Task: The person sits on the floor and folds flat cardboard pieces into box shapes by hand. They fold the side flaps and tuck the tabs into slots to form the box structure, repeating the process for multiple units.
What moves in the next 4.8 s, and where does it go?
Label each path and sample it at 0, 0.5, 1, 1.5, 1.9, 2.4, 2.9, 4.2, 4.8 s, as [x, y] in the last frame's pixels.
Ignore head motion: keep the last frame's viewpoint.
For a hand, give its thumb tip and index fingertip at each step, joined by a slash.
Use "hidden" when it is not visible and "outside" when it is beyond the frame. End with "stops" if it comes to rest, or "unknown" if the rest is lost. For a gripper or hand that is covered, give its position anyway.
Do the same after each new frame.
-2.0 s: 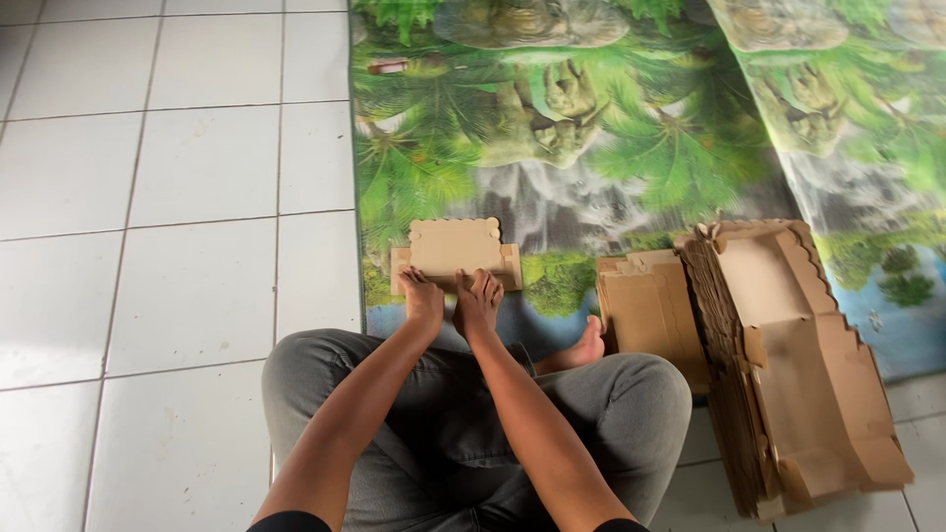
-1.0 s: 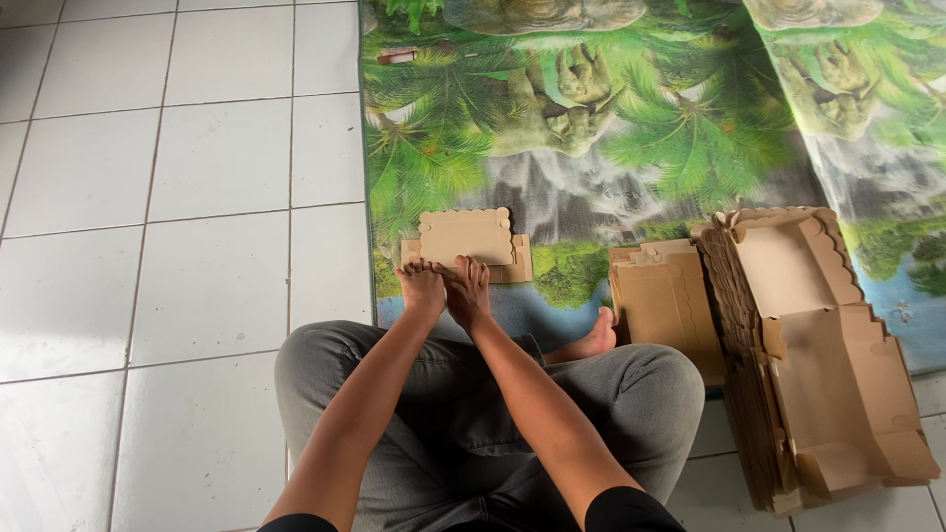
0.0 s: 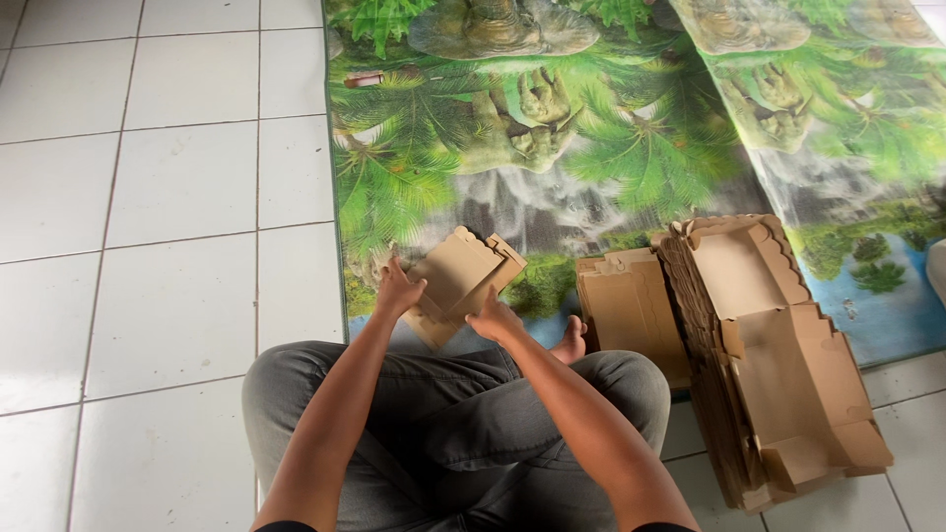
scalloped cardboard box blank: [461, 279] [448, 275] [445, 271] [443, 270] [426, 261] [398, 257] [412, 257] [394, 270] [391, 263]
left hand: [421, 281]/[397, 259] [417, 274]/[398, 268] [421, 277]/[398, 267] [412, 272]/[406, 267] [374, 262]/[367, 257] [328, 267]/[319, 255] [459, 314]/[456, 274] [455, 321]/[450, 277] [443, 302]/[453, 273]
right hand: [471, 313]/[494, 288] [463, 303]/[482, 259] [464, 314]/[470, 277] [460, 315]/[465, 279] [446, 344]/[425, 321] [463, 302]/[457, 300] [488, 313]/[484, 282] [471, 292]/[468, 270] [474, 294]/[485, 272]

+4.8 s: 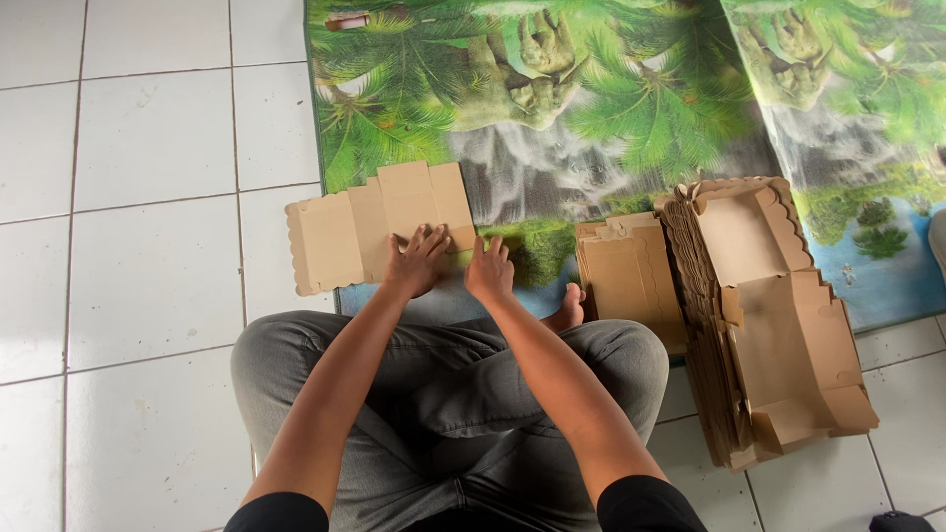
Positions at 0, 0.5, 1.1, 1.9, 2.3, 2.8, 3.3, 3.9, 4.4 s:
right hand: [469, 264]/[480, 241] [471, 269]/[457, 254] [464, 269]/[449, 256] [466, 276]/[455, 256] [474, 273]/[474, 244] stops

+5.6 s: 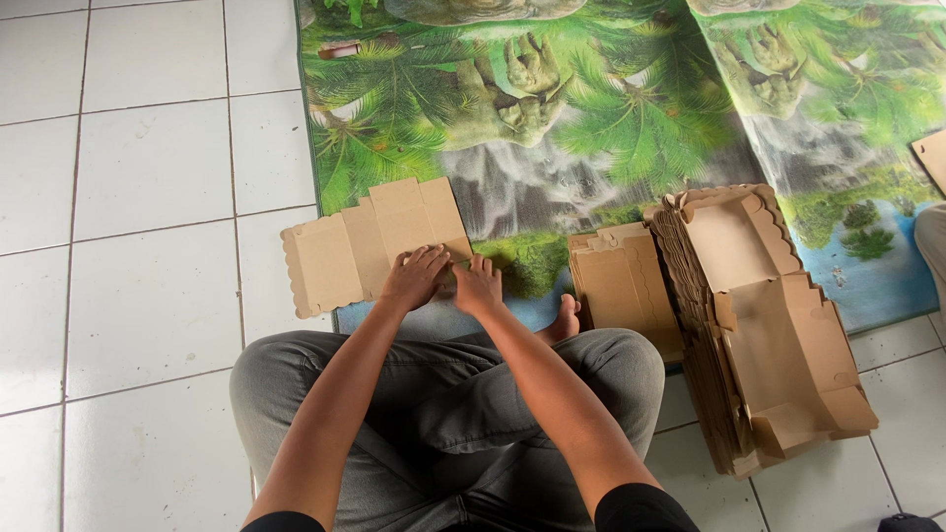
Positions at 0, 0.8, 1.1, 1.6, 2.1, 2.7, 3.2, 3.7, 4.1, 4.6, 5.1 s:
left hand: [440, 286]/[447, 256] [441, 287]/[450, 268] [442, 288]/[449, 271] [443, 291]/[444, 263] [443, 295]/[442, 272] [442, 294]/[448, 275] [437, 294]/[443, 274] [435, 288]/[444, 269] [433, 286]/[445, 265] [438, 295]/[445, 263] [443, 327]/[446, 268]
right hand: [459, 292]/[456, 271] [469, 285]/[475, 256] [469, 284]/[474, 260] [461, 293]/[469, 266] [448, 293]/[452, 290] [470, 283]/[477, 277] [458, 295]/[462, 280] [452, 296]/[451, 290] [456, 300]/[451, 281] [470, 291]/[471, 259] [459, 293]/[459, 263]

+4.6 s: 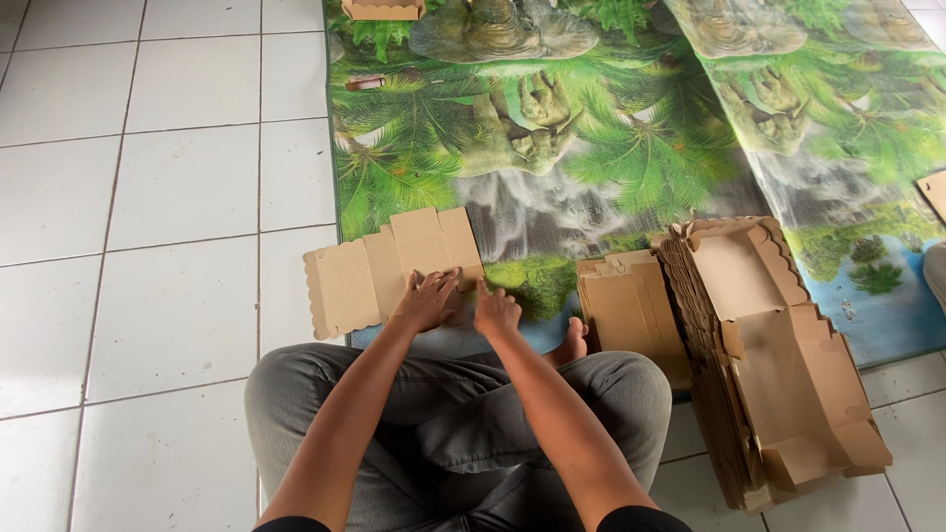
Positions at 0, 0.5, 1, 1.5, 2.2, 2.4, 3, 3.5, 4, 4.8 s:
left hand: [451, 314]/[458, 283] [455, 346]/[459, 288] [453, 340]/[454, 299] [451, 339]/[453, 300] [450, 338]/[455, 297] [450, 338]/[455, 298] [451, 336]/[455, 299] [454, 332]/[458, 294] [452, 315]/[456, 296] [447, 305]/[450, 297]
right hand: [481, 311]/[484, 281] [471, 314]/[472, 284] [476, 316]/[473, 296] stops

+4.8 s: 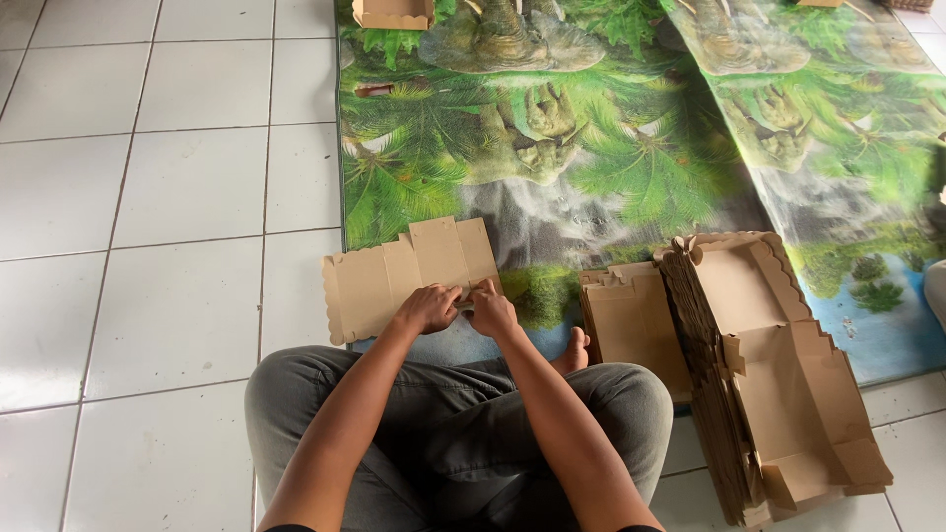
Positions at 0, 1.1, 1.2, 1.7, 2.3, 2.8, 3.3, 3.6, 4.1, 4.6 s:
left hand: [450, 309]/[454, 302] [446, 302]/[448, 292] [447, 303]/[447, 292] [449, 306]/[444, 294] [439, 299]/[447, 284] [437, 297]/[448, 284] [435, 297]/[450, 284] [436, 299]/[447, 285] [425, 298]/[446, 284] [437, 298]/[449, 286]
right hand: [469, 315]/[470, 303] [468, 307]/[474, 290] [468, 308]/[472, 292] [467, 311]/[472, 301] [472, 326]/[466, 300] [453, 321]/[437, 302] [456, 323]/[437, 303] [467, 320]/[450, 295] [470, 319]/[468, 293] [468, 319]/[468, 293]

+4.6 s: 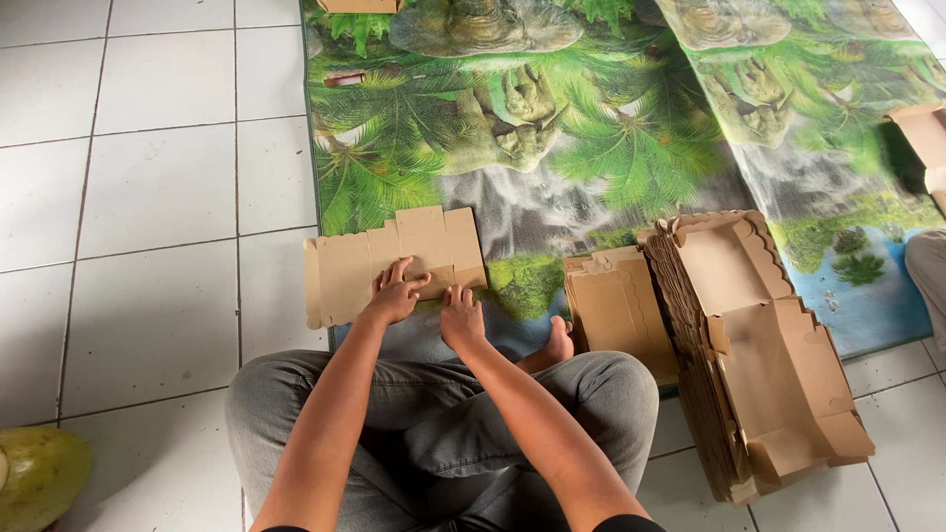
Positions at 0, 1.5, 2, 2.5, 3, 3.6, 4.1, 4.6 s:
right hand: [451, 314]/[451, 288] [449, 315]/[447, 290] [455, 312]/[441, 293] [455, 316]/[449, 295] [437, 320]/[425, 302] [447, 307]/[450, 302] [437, 318]/[428, 300] [441, 309]/[446, 295]

